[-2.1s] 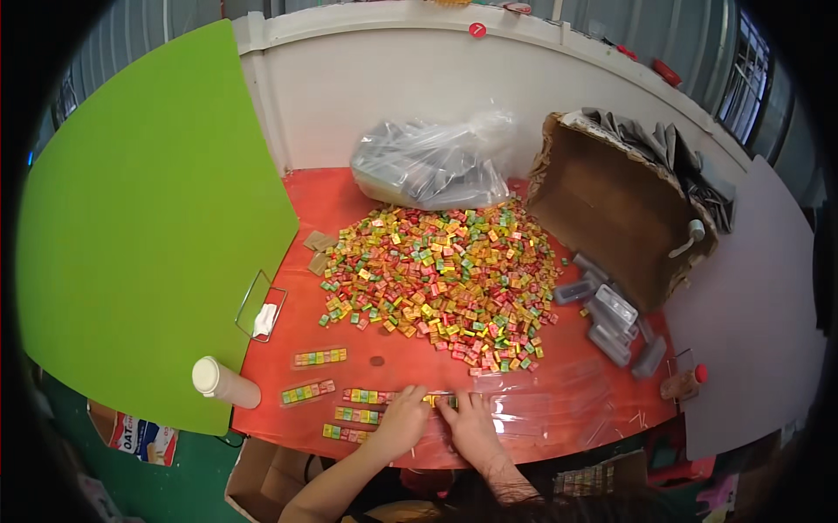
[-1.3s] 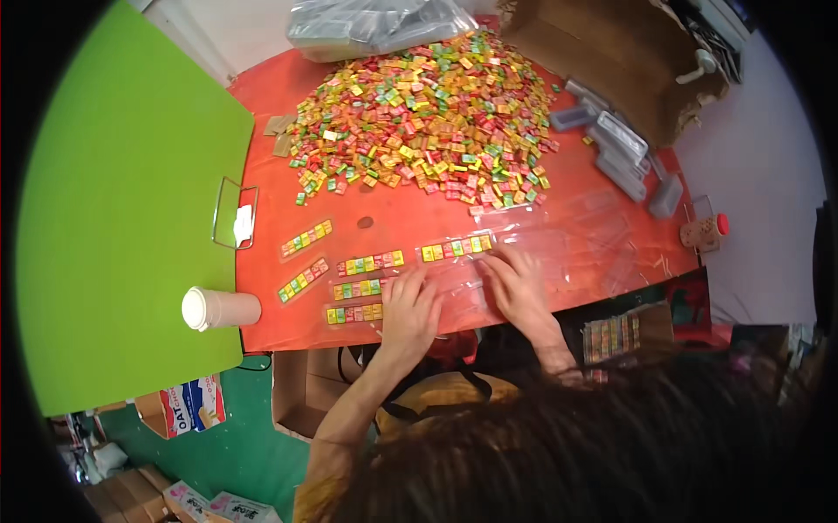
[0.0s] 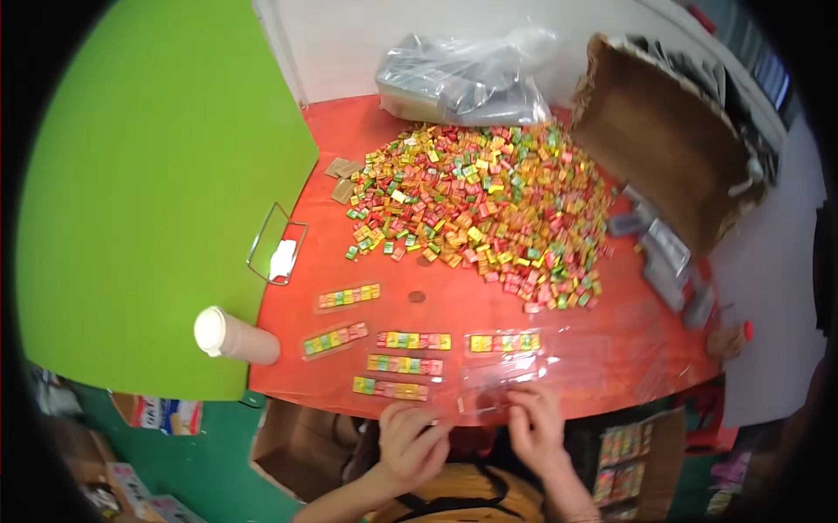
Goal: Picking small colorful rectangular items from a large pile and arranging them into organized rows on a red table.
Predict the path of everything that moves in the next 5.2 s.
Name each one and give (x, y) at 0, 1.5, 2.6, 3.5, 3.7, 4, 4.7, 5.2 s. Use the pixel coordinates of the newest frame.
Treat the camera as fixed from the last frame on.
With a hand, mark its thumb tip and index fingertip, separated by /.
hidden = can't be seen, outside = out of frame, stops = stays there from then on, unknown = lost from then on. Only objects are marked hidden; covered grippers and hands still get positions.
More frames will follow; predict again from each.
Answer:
left hand: (440, 433)/(448, 424) (424, 382)/(416, 364) (436, 365)/(420, 338) (436, 372)/(418, 345) (431, 374)/(415, 352) (428, 378)/(417, 361) (489, 395)/(484, 374) (486, 413)/(493, 397)
right hand: (509, 412)/(509, 398) (484, 405)/(483, 386) (474, 364)/(487, 336) (475, 369)/(483, 341) (485, 360)/(487, 336) (497, 349)/(496, 335) (551, 345)/(542, 328) (551, 376)/(549, 366)

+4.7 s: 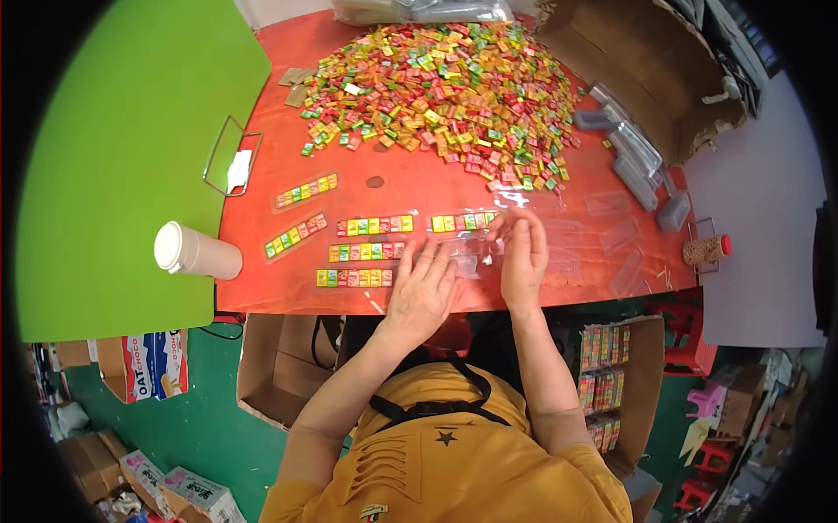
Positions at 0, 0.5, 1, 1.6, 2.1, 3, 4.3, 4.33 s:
left hand: (459, 283)/(451, 261) (458, 303)/(463, 284) (457, 312)/(458, 292) (464, 311)/(457, 293) (466, 312)/(456, 296) (326, 151)/(323, 135) (487, 276)/(477, 239) (491, 280)/(480, 242)
right hand: (519, 224)/(508, 207) (522, 260)/(519, 249) (475, 254)/(472, 231) (465, 176)/(469, 153) (415, 151)/(410, 126) (420, 160)/(406, 144) (539, 243)/(546, 222) (539, 243)/(547, 222)

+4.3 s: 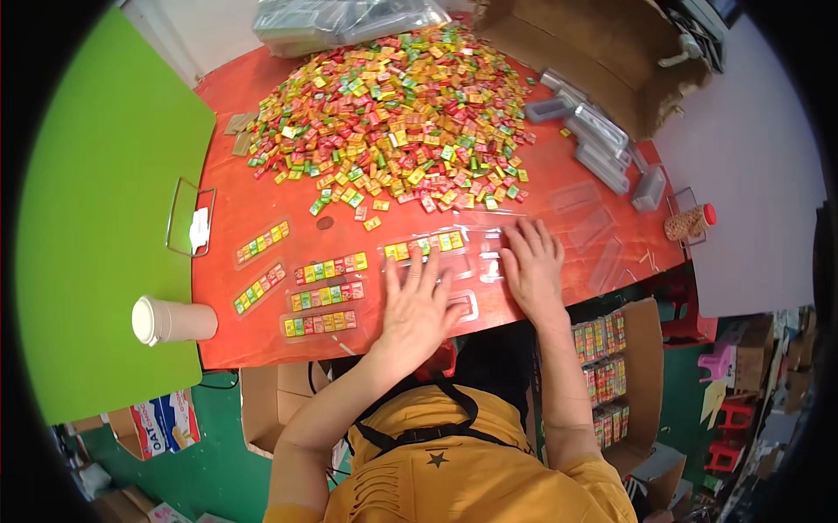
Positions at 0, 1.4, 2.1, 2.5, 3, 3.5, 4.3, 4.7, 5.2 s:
left hand: (460, 301)/(442, 264) (357, 239)/(352, 222) (358, 240)/(349, 222) (357, 239)/(346, 223) (365, 235)/(358, 214) (362, 232)/(356, 215) (358, 242)/(347, 217) stops
right hand: (507, 252)/(511, 229) (360, 207)/(361, 189) (354, 202)/(346, 193) (353, 193)/(352, 185) (415, 211)/(411, 199) (391, 208)/(392, 198) (377, 229)/(367, 212) (401, 199)/(396, 187) (416, 169)/(416, 155)

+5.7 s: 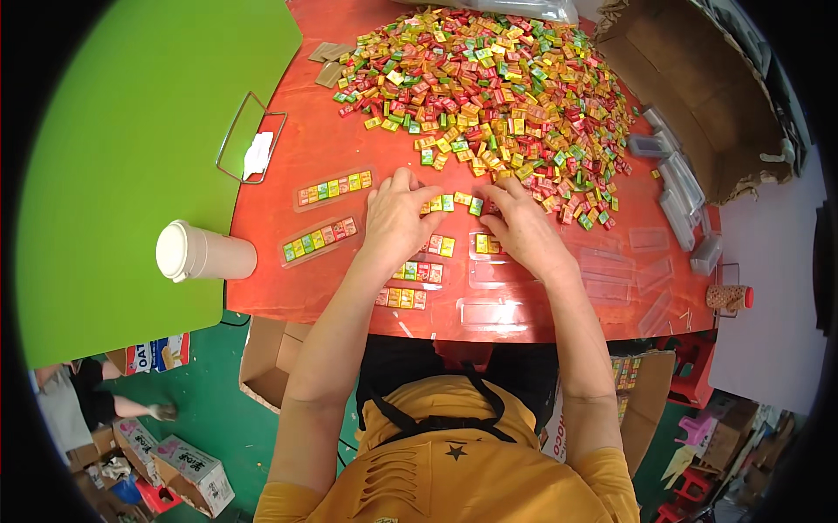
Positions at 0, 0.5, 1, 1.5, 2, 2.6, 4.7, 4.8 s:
row of colorful wrapped candies: (446, 203) (445, 202) (450, 203) (471, 216) (514, 272) (511, 274) stops
right hand: (484, 216)/(481, 188) (479, 211)/(471, 191) (473, 224)/(466, 195) (494, 230)/(485, 210) (532, 279)/(530, 257) (520, 284)/(520, 267) (535, 277)/(541, 268) (536, 277)/(542, 267)

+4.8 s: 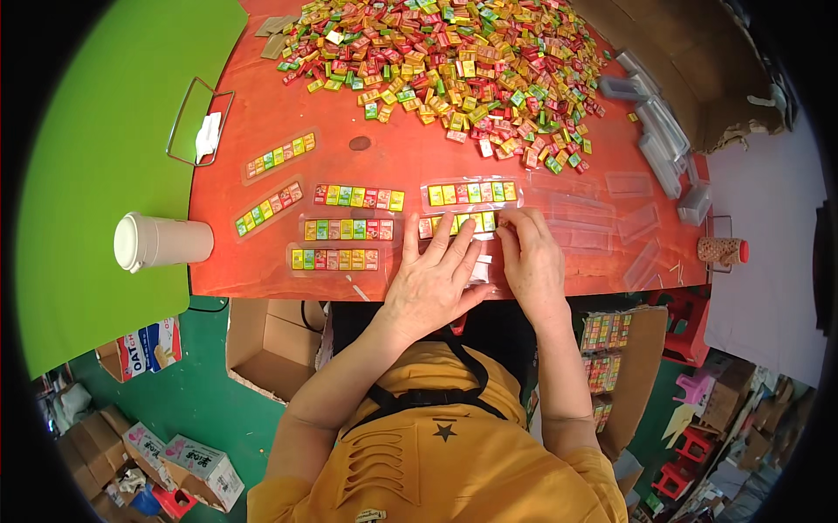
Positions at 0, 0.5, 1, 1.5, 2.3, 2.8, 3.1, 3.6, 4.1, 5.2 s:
clear tray filled with candies: (360, 197) (360, 197) (360, 197) (330, 189) stops
clear tray filled with candies: (348, 230) (348, 230) (348, 230) (319, 218) stops
clear tray filled with candies: (335, 260) (335, 260) (335, 260) (297, 245) stops
orange wrapped candy: hidden hidden hidden hidden hidden (385, 117) (510, 133) (638, 174) (678, 254) (676, 230)
left hand: (486, 289)/(475, 243) (491, 287)/(476, 238) (451, 271)/(433, 229) (368, 233)/(350, 190) (372, 148)/(371, 128) (379, 151)/(375, 129) (375, 142)/(369, 137) (355, 143)/(356, 123) (350, 143)/(353, 122) (353, 154)/(342, 137)
right hand: (502, 228)/(508, 217) (505, 229)/(504, 219) (491, 242)/(496, 216) (473, 221)/(480, 200) (401, 129)/(392, 114) (418, 142)/(419, 133) (426, 146)/(427, 144) (615, 179)/(618, 173) (677, 255)/(685, 250) (381, 156)/(401, 140)

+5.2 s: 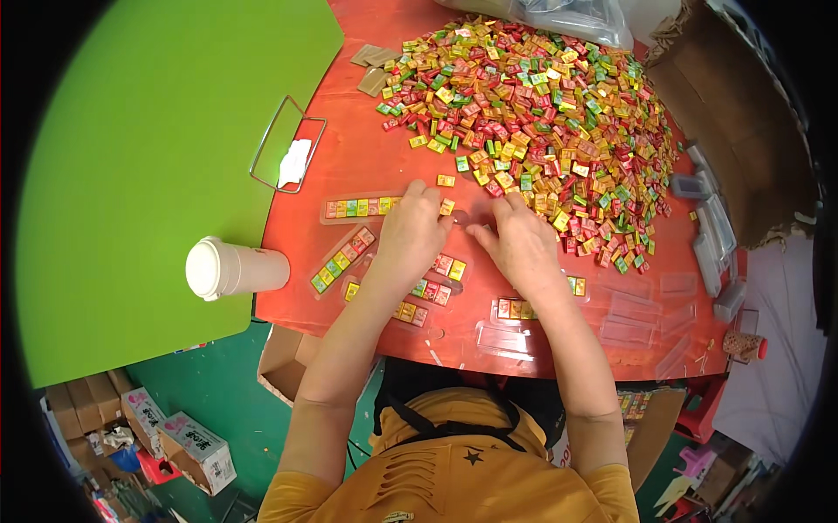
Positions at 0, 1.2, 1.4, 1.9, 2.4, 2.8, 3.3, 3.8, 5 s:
short row of colorful wrapped candies: (445, 208) (460, 216) (475, 219) (500, 240) (478, 230) (476, 230) (477, 230) (486, 232) (486, 232)
yellow-orange wrapped candy: hidden hidden hidden hidden hidden (520, 215) (538, 233) (365, 152) (332, 121)
left hand: (443, 218)/(435, 198) (459, 234)/(459, 205) (473, 235)/(476, 208) (496, 254)/(498, 229) (477, 244)/(478, 221) (477, 244)/(476, 222) (477, 242)/(473, 212) (373, 163)/(365, 148) (494, 213)/(500, 196)
right hand: (472, 229)/(492, 215) (530, 245)/(532, 227) (546, 254)/(552, 242) (523, 239)/(524, 222) (502, 237)/(510, 219) (520, 225)/(525, 216) (543, 231)/(543, 218) (527, 233)/(527, 221) (513, 246)/(514, 226)

